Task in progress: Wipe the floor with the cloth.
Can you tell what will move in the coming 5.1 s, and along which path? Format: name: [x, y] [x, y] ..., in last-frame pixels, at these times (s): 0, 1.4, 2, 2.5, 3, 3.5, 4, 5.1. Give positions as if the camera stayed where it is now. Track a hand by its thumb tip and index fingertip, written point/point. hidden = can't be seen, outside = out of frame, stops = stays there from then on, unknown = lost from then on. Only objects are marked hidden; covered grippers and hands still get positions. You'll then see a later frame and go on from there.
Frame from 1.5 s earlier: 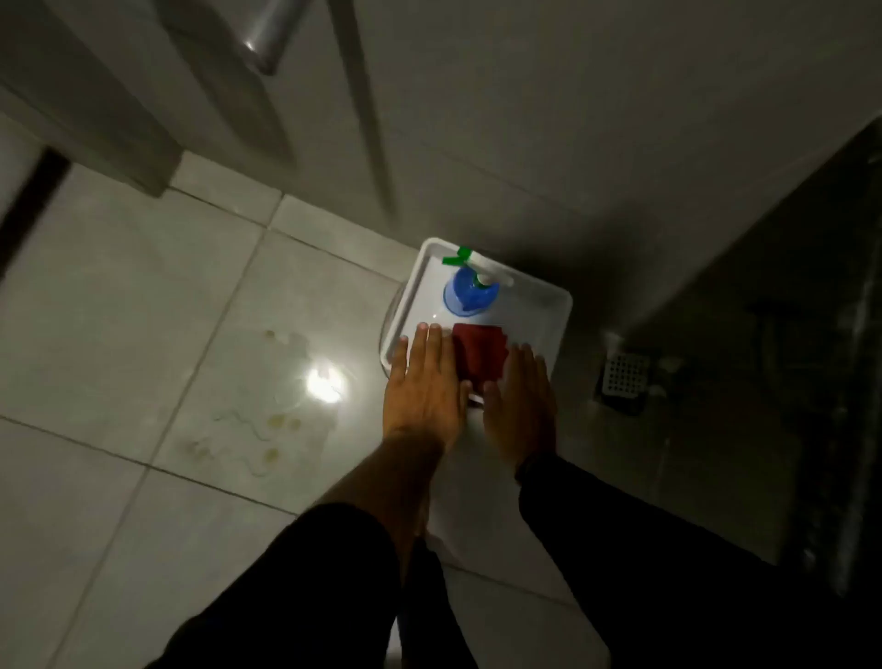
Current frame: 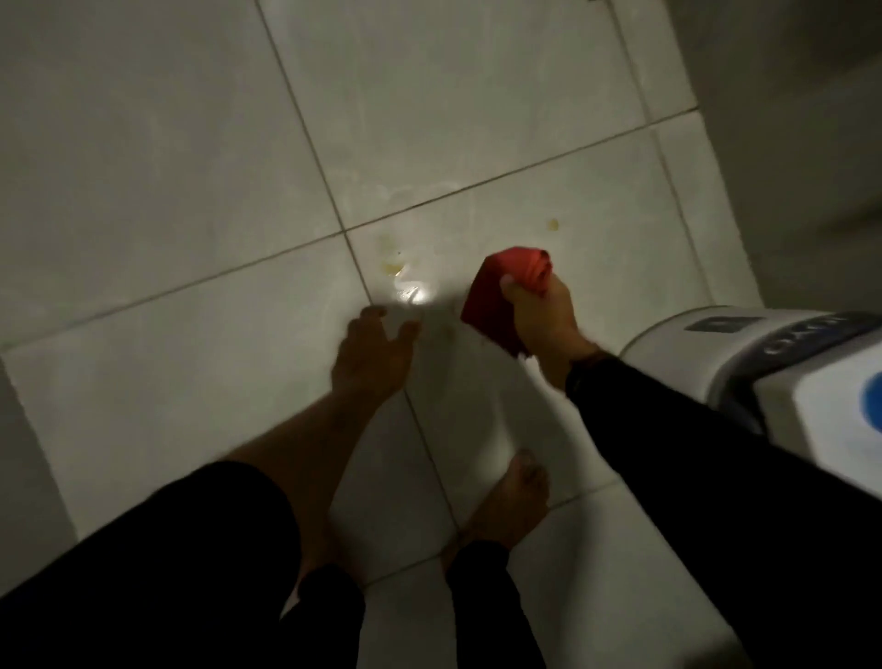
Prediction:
red cloth: [502, 298] [428, 318] [459, 289] [474, 279] [537, 254] [418, 260] [475, 253] [510, 305]
left hand: [406, 318]/[374, 309] [335, 333]/[305, 300] stops
right hand: [501, 275]/[510, 262] [425, 317]/[437, 281] [459, 313]/[479, 276] [472, 295]/[487, 255] [531, 251]/[564, 228] [418, 271]/[428, 233] [475, 251]/[488, 221] [507, 317]/[529, 292]

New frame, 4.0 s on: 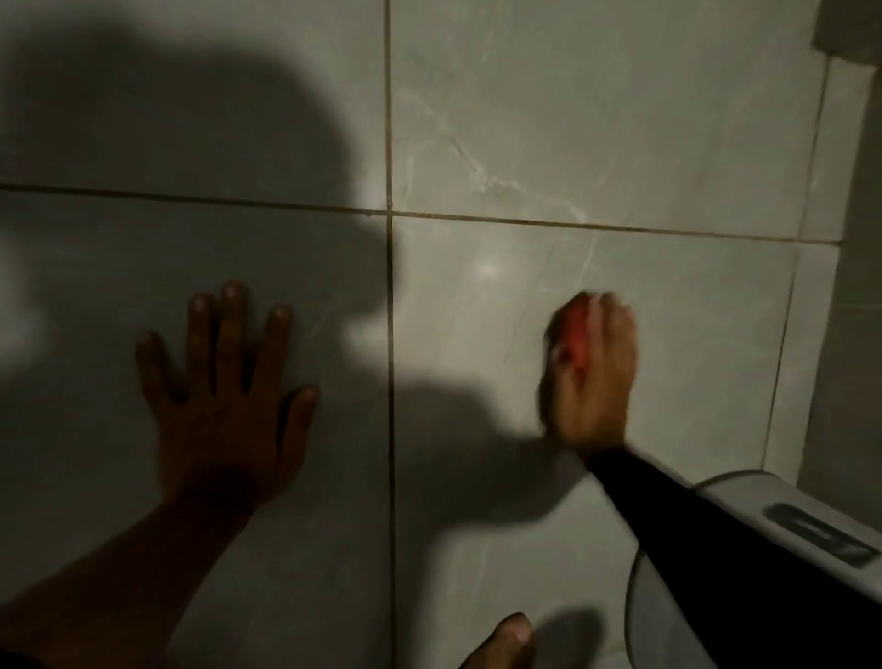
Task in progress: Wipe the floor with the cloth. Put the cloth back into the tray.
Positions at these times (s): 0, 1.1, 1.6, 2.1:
red cloth: [577, 335] [589, 423] [403, 494] outside
left hand: [302, 387]/[269, 308] [298, 386]/[266, 309] [294, 398]/[264, 314] outside
right hand: [570, 328]/[602, 289] [570, 432]/[604, 403] [399, 522]/[426, 457] outside

